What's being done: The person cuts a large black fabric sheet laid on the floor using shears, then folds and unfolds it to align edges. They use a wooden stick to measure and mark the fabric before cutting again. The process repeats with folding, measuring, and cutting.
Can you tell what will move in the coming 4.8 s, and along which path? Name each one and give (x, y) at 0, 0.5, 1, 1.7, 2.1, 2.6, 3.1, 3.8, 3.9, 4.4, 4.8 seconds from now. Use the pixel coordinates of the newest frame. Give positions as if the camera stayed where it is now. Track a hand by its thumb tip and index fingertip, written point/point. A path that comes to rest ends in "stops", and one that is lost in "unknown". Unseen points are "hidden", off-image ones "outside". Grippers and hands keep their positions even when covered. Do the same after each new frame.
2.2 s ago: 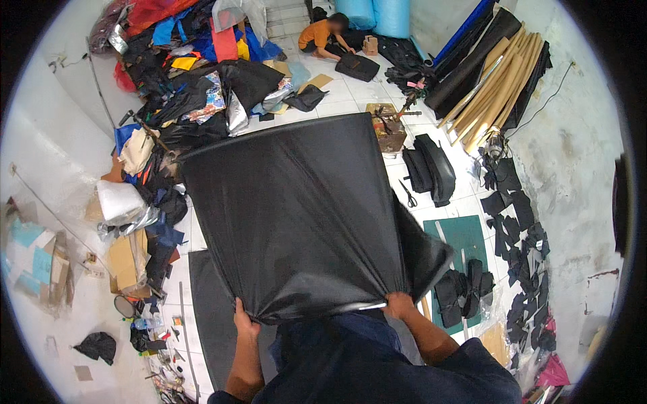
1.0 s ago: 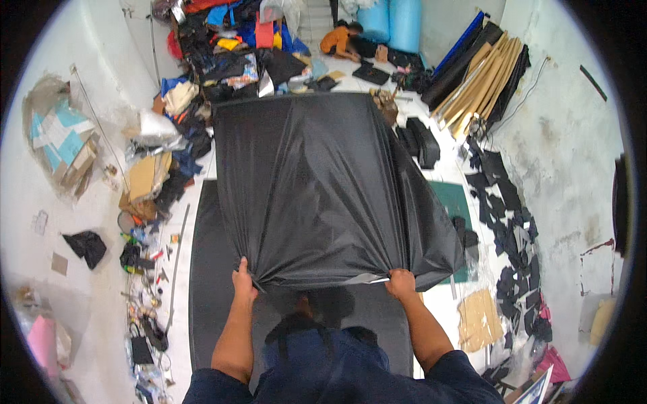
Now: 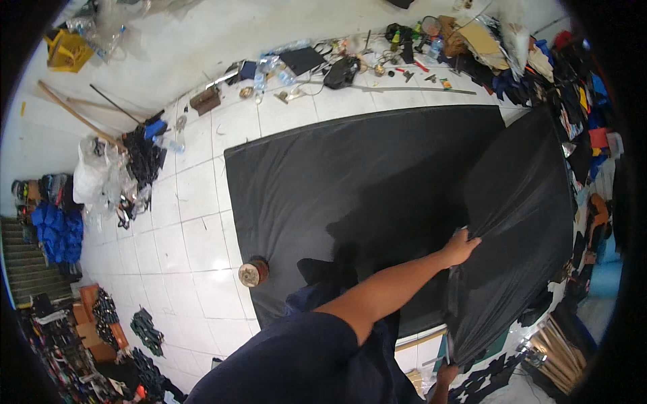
large black fabric sheet: (516, 232) (514, 268) (451, 285) (410, 288) (357, 305) (338, 296) (320, 271) (326, 258) (327, 255) (329, 247) (319, 246)
left hand: (482, 237)/(474, 229) (459, 221)/(450, 221) (338, 210)/(342, 204) (302, 207)/(315, 201) (233, 232)/(245, 225) (191, 243)/(200, 240) (227, 218)/(233, 217) (241, 191)/(242, 189) (243, 198)/(243, 196) (235, 203)/(235, 205) (227, 174)/(228, 165)
right hand: (445, 359)/(451, 362) (428, 354)/(435, 356) (329, 350)/(337, 352) (309, 365)/(317, 367) (258, 354)/(262, 356) (220, 347)/(222, 348) (244, 341)/(248, 343) (274, 336)/(278, 337) (269, 341)/(273, 343) (267, 350)/(269, 356) (269, 359)/(272, 362)

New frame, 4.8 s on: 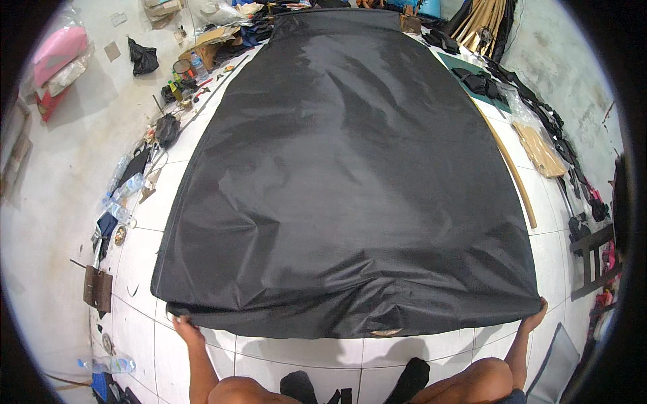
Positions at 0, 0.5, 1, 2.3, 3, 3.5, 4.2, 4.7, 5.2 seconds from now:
large black fabric sheet: (344, 157) (345, 151) (340, 153) (360, 163) (379, 190) (396, 200) (401, 204) (412, 203) (406, 216)
red tin can weight: (386, 332) (386, 332) (386, 332) (382, 310) (372, 379) (375, 373) stops
left hand: (184, 314)/(176, 308) (206, 303)/(207, 298) (204, 286)/(201, 286) (251, 285)/(261, 292) (232, 288)/(235, 296) (230, 300)/(224, 305) (233, 306)/(217, 293) (255, 299)/(241, 278) (255, 304)/(240, 281)
right hand: (537, 301)/(540, 296) (507, 298)/(512, 282) (487, 302)/(488, 285) (382, 326)/(389, 310) (373, 369)/(373, 354) (462, 305)/(474, 293) (461, 310)/(476, 299) (500, 291)/(513, 286) (509, 285)/(519, 285)

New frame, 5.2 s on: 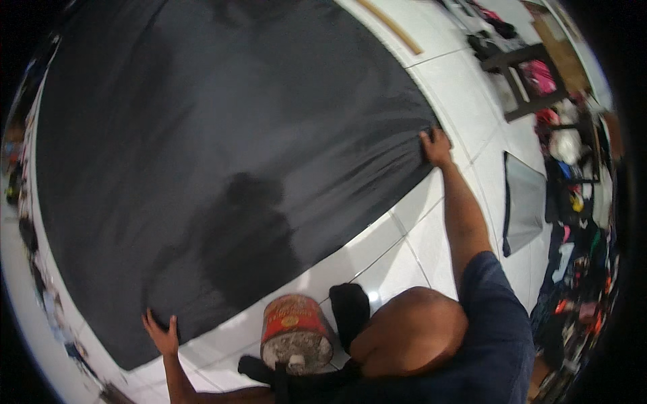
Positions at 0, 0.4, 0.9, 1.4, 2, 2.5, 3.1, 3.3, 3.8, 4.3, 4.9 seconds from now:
large black fabric sheet: (222, 131) (195, 203) (144, 225) (120, 250) (126, 207) (107, 255) (136, 213) (133, 246) (171, 171) (219, 137) (157, 205)
left hand: (171, 319)/(146, 310) (176, 317)/(148, 308) (186, 311)/(155, 306) (161, 325)/(142, 331) unknown
right hand: (418, 133)/(432, 127) (390, 146)/(398, 128) (320, 235)/(310, 209) (325, 229)/(315, 203) (327, 230)/(320, 202) (332, 230)/(324, 201) (328, 234)/(317, 206) (322, 235)/(312, 207) (321, 224)/(320, 195) (400, 144)/(415, 133) (313, 320)/(298, 307)

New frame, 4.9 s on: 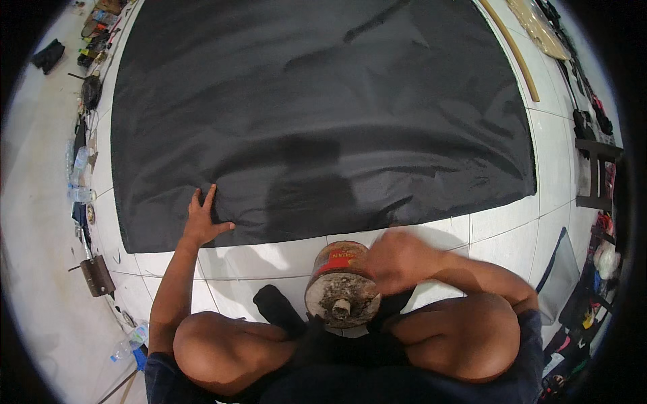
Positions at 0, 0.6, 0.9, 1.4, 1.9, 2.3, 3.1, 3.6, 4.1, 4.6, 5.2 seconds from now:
red tin can weight: (343, 286) (346, 278) (326, 210) (325, 189) stops
left hand: (234, 230)/(213, 184) (241, 227)/(219, 181) (239, 229)/(217, 184) (252, 230)/(228, 208) outside/(272, 383) (155, 363)/(141, 319) (568, 60)/(539, 62) unknown
right hand: (382, 274)/(377, 253) (348, 289)/(359, 273) (327, 227)/(347, 216) (323, 214)/(328, 184) (492, 396)/(498, 383) (516, 373)/(512, 371) unknown

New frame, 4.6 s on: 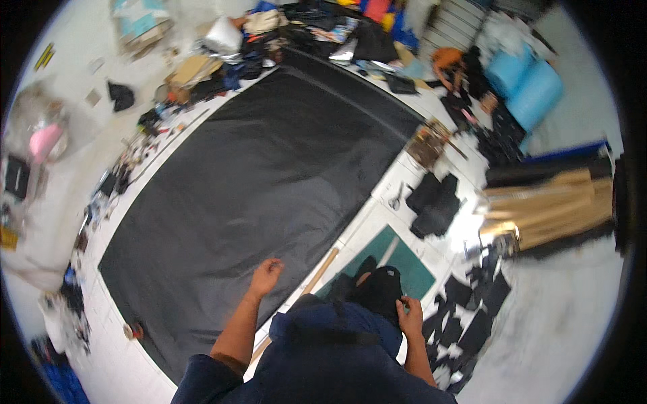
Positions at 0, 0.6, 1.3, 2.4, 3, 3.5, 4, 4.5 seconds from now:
large black fabric sheet: (253, 197) (253, 197) (253, 197) (290, 212) (312, 201) (308, 203) (286, 221) (286, 221)
long brown cardboard tube: (311, 283) (311, 283) (311, 283) (311, 283) (311, 283) (286, 331) (282, 326) (256, 298)
left hand: (280, 270)/(276, 266) (382, 255)/(374, 253) (376, 234)/(371, 238) (302, 271)/(295, 277) (303, 275)/(292, 282) (301, 277)/(294, 289) (299, 294)/(301, 300) (301, 261)/(299, 269)
right hand: (397, 304)/(402, 300) (419, 236)/(419, 233) (368, 178)/(367, 178) (367, 176)/(360, 168) (376, 196)/(371, 186) (373, 201)/(366, 192) (362, 194)/(355, 190) (328, 252)/(316, 248)

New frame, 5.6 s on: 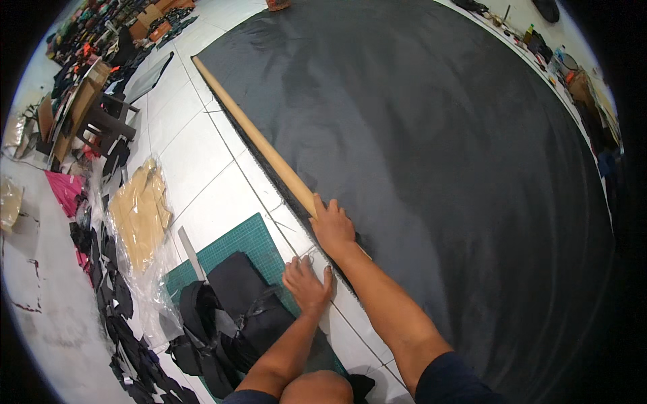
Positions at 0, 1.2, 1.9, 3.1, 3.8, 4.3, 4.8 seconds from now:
long brown cardboard tube: (278, 164) (377, 232) (448, 223) (566, 314) (397, 230) (396, 201) (419, 159)
left hand: (326, 270)/(304, 259) (321, 315)/(316, 312) (399, 270)/(382, 242) (408, 314)/(400, 281) (352, 284)/(345, 272) (385, 222)/(377, 210) (419, 195)/(398, 174)
right hand: (313, 220)/(319, 195) (427, 345)/(437, 328) (456, 352)/(472, 338) (508, 378)/(520, 377) (443, 343)/(451, 327) (459, 301)/(471, 281) (484, 280)/(492, 262)

